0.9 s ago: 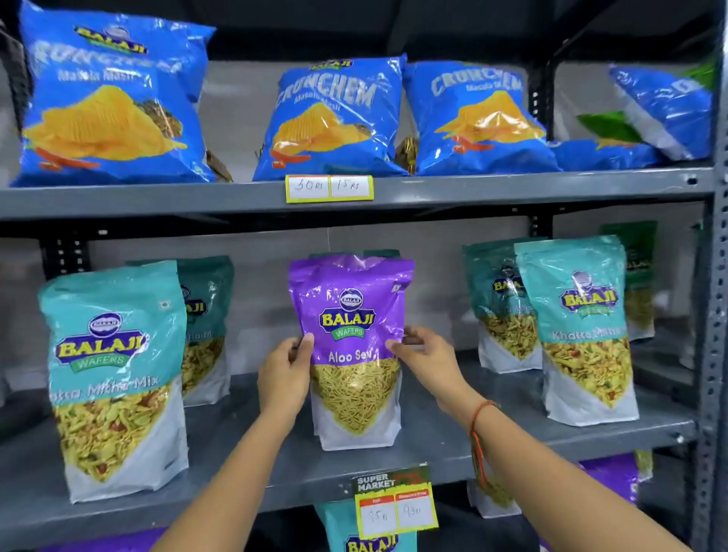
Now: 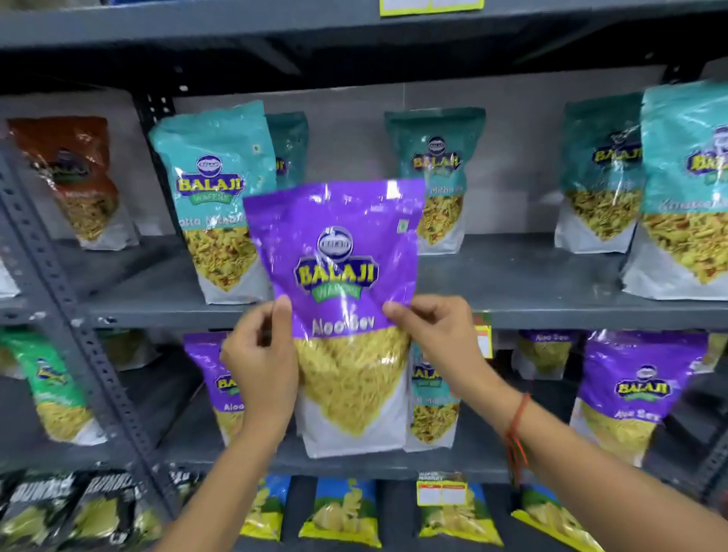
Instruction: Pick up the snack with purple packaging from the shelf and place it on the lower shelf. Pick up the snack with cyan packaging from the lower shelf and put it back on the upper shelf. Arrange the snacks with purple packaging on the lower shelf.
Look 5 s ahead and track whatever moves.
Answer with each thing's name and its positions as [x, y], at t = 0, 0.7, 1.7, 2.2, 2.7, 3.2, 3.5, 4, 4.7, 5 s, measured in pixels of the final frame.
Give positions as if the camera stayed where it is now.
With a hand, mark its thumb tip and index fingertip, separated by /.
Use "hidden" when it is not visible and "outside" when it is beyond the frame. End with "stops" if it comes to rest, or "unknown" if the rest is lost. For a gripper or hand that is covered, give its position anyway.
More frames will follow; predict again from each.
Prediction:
purple Aloo Sev snack pouch: [345, 321] [336, 385] [353, 369] stops
cyan Khatta Mitha snack pouch: [432, 401] [432, 401] [430, 388] [453, 455] [436, 259] [426, 212] [424, 213] [442, 209] [451, 204] [451, 204]
left hand: [281, 300]/[294, 317] [300, 401]/[301, 404] [405, 371]/[403, 395] [414, 443]/[409, 474] [378, 228]/[380, 265] [385, 175]/[390, 201] [415, 237]/[386, 213] [441, 288]/[410, 254] [349, 327]/[341, 317] [333, 437]/[297, 411]
right hand: [386, 303]/[404, 332] [364, 390]/[380, 407] [457, 383]/[461, 400] [487, 444]/[514, 469] [485, 238]/[528, 266] [466, 192]/[487, 213] [452, 234]/[457, 217] [460, 287]/[458, 255] [470, 342]/[476, 337] [369, 427]/[381, 397]

